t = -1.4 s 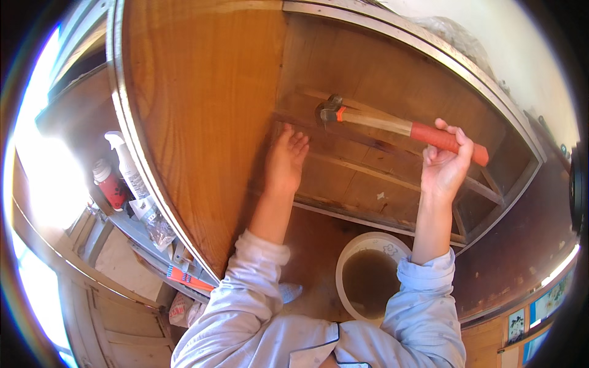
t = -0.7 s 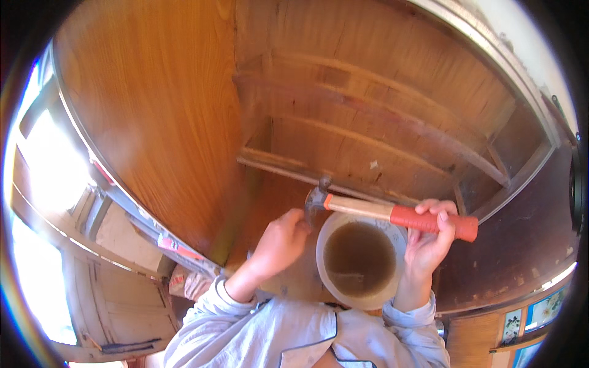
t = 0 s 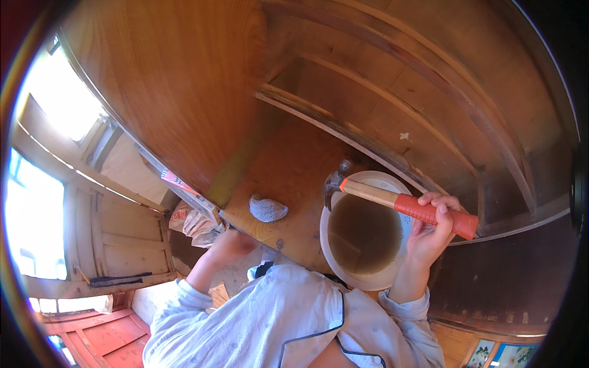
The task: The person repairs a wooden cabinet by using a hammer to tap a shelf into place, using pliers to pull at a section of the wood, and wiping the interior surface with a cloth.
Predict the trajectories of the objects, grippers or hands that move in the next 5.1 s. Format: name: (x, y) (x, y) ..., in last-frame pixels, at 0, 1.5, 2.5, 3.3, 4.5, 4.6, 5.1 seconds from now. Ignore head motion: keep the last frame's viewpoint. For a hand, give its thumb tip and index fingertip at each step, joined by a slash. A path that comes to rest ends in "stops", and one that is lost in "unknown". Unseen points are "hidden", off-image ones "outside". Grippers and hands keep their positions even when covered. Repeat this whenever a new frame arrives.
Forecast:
claw hammer with red grip: (396, 201) outside outside outside (475, 49) (519, 93) outside
left hand: (250, 248)/(249, 246) (329, 66)/(330, 61) (343, 25)/(350, 23) (346, 24)/(353, 25) (347, 25)/(354, 29) (346, 26)/(354, 29) (346, 26)/(347, 32)

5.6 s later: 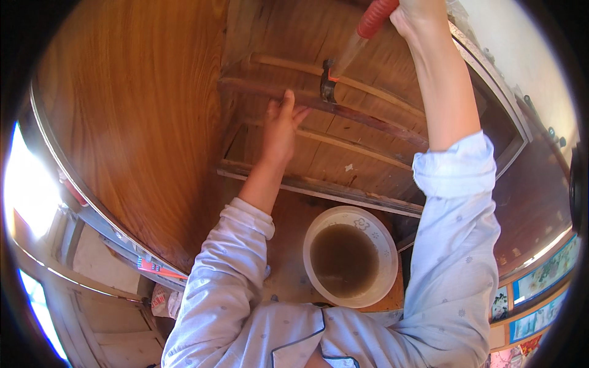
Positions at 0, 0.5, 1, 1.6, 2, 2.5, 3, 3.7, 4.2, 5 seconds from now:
claw hammer with red grip: (361, 35) (376, 46) (360, 130) (331, 168) (317, 174) (311, 174) (321, 170) (305, 195) (370, 223) (350, 251)
left hand: (289, 90)/(293, 91) (292, 92)/(295, 94) (296, 92)/(295, 95) (288, 92)/(291, 93) (284, 92)/(289, 94) (286, 91)/(288, 92) (270, 85)/(283, 84) (263, 84)/(281, 82) (315, 110)/(317, 94) (230, 94)/(237, 73)
right hand: outside outside (361, 212)/(380, 222) (296, 254)/(307, 250) (290, 250)/(301, 242) (296, 238)/(317, 198) (301, 230)/(309, 204) (294, 245)/(301, 229) (341, 275)/(347, 263) (352, 301)/(352, 284)

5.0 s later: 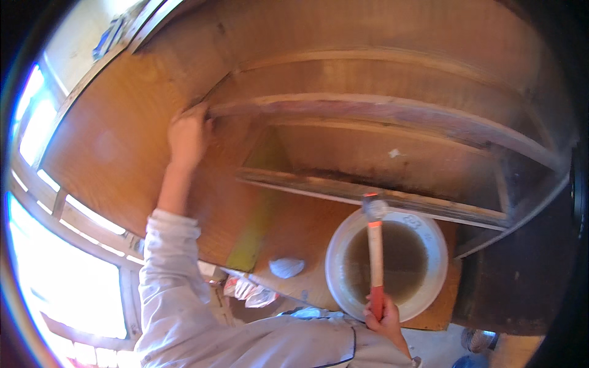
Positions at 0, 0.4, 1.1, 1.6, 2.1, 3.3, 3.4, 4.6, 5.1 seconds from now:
claw hammer with red grip: (376, 258) (419, 268) (508, 239) (485, 162) (534, 178) (553, 157) (558, 180) (566, 193) (560, 170)
left hand: (211, 123)/(209, 104) (374, 126)/(387, 94) (390, 125)/(366, 106) (399, 131)/(371, 107) (401, 129)/(373, 107) (400, 125)/(369, 108) (400, 125)/(366, 110) (411, 130)/(388, 93) (464, 141)/(466, 85)
right hand: (363, 314)/(371, 295) (400, 327)/(406, 308) (500, 322)/(472, 301) (540, 191)/(487, 230) (571, 205)/(534, 238) unknown

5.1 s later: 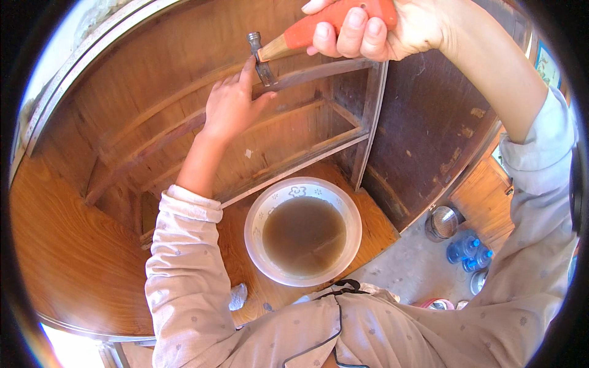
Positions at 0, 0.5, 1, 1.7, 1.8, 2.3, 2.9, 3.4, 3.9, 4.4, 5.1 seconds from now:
claw hammer with red grip: (299, 35) (278, 27) (278, 19) (282, 21) (285, 21) (282, 13) (303, 50) (314, 127) (311, 171) (339, 97) (306, 37)
left hand: (273, 94)/(253, 58) (270, 90)/(250, 49) (270, 101)/(250, 49) (265, 100)/(250, 53) (263, 102)/(249, 56) (257, 103)/(245, 102) (267, 101)/(254, 102) (253, 103)/(250, 104) (258, 103)/(250, 105) (251, 99)/(251, 100) (254, 101)/(249, 101)
right hand: (309, 12)/(301, 40) outside/(298, 6) outside outside outside outside (336, 41)/(342, 56) (327, 193)/(333, 180) (321, 211)/(322, 182) (360, 145)/(370, 124) (334, 8)/(325, 13)

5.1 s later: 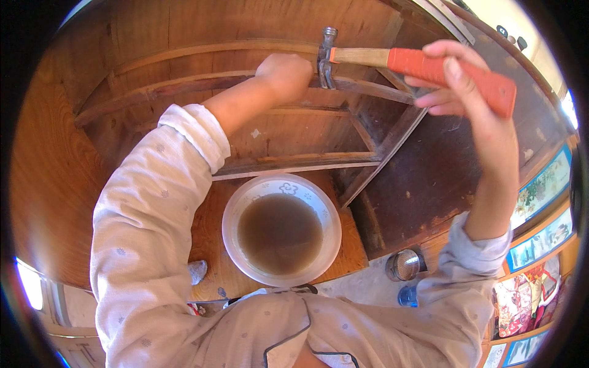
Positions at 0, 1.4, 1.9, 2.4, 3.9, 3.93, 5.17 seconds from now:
claw hammer with red grip: (403, 61) (348, 152) (346, 177) (345, 196) (402, 50) (402, 50) hidden
left hand: (296, 87)/(291, 85) (301, 88)/(299, 85) (311, 95)/(300, 84) (324, 79)/(316, 71) (311, 89)/(289, 20) (311, 88)/(293, 18) (304, 84)/(303, 18)
right hand: (450, 56)/(427, 49) (329, 203)/(344, 191) (315, 224)/(327, 214) (329, 242)/(342, 229) (452, 64)/(451, 73) (454, 64)/(452, 72) unknown

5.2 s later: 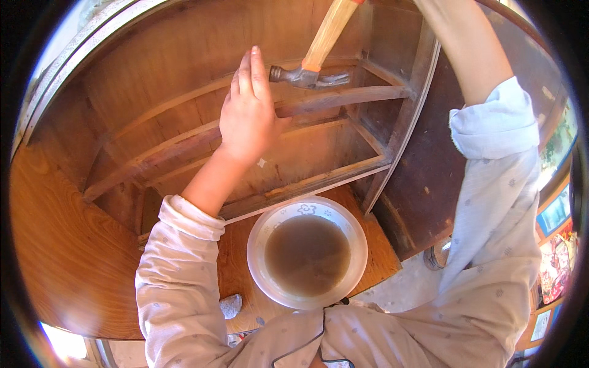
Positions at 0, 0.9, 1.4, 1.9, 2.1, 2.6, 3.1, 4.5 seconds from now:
claw hammer with red grip: hidden (355, 36) (340, 22) (353, 30) (359, 34) (363, 49) (382, 56) (350, 44)
left hand: (284, 113)/(255, 48) (286, 113)/(257, 49) (283, 111)/(255, 64) (284, 113)/(251, 64) (288, 115)/(247, 50) (305, 113)/(254, 48) (310, 113)/(269, 48) (290, 118)/(262, 61)

